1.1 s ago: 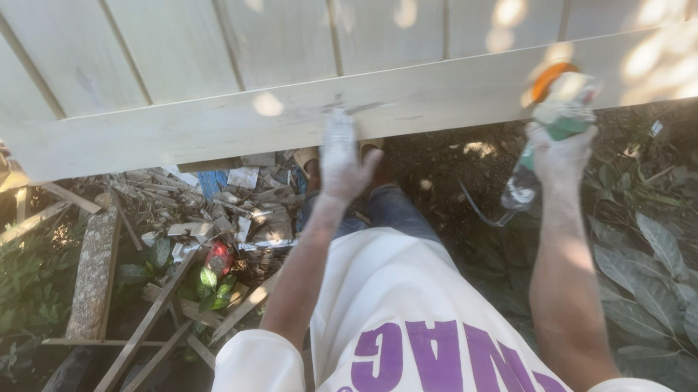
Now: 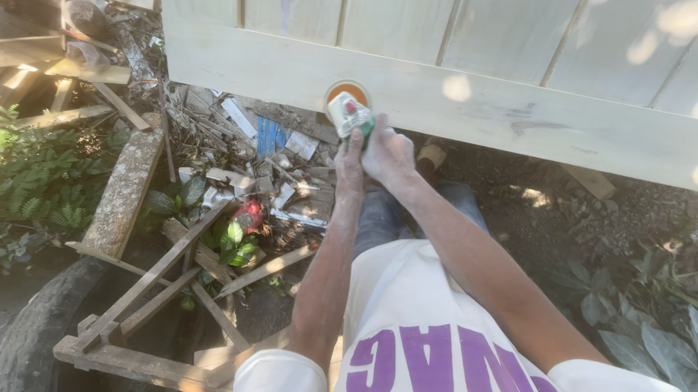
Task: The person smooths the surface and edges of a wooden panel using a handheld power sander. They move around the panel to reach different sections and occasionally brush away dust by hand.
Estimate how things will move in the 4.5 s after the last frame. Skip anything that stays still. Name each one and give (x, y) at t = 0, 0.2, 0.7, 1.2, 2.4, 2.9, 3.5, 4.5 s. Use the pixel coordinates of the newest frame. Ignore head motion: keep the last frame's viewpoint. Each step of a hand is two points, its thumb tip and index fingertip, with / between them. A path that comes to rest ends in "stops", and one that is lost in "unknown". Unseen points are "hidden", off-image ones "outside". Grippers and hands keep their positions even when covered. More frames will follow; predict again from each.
green and white power sander with orange disc: (354, 122) (453, 139) (675, 180) hidden (105, 57) (111, 26) (274, 76) (461, 104)
left hand: (358, 135)/(363, 132) (463, 153)/(451, 154) (429, 124)/(403, 94) (490, 153)/(455, 127) (85, 63)/(144, 75) (84, 30)/(147, 52) (263, 84)/(275, 100) (467, 114)/(461, 115)
right hand: (362, 140)/(381, 129) (447, 154)/(478, 148) (647, 188)/(688, 176) unknown

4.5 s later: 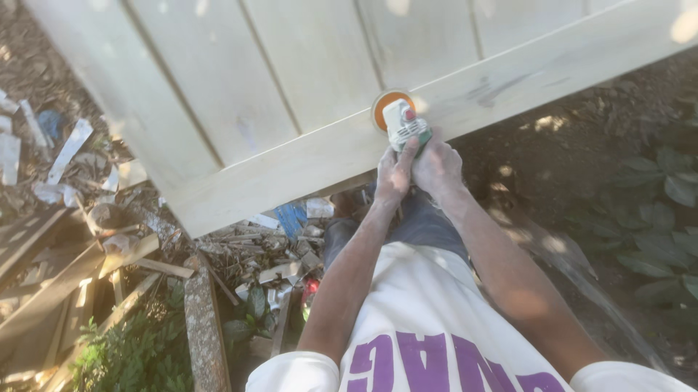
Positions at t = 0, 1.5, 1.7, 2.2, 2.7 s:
green and white power sander with orange disc: (408, 132) (392, 137) (392, 153) outside outside
left hand: (415, 140)/(415, 137) (234, 184)/(190, 204) (278, 170)/(228, 189) (589, 87)/(571, 41) (666, 59)/(655, 6)
right hand: (406, 146)/(432, 139) (397, 160)/(423, 132) (402, 171)/(420, 149) outside outside

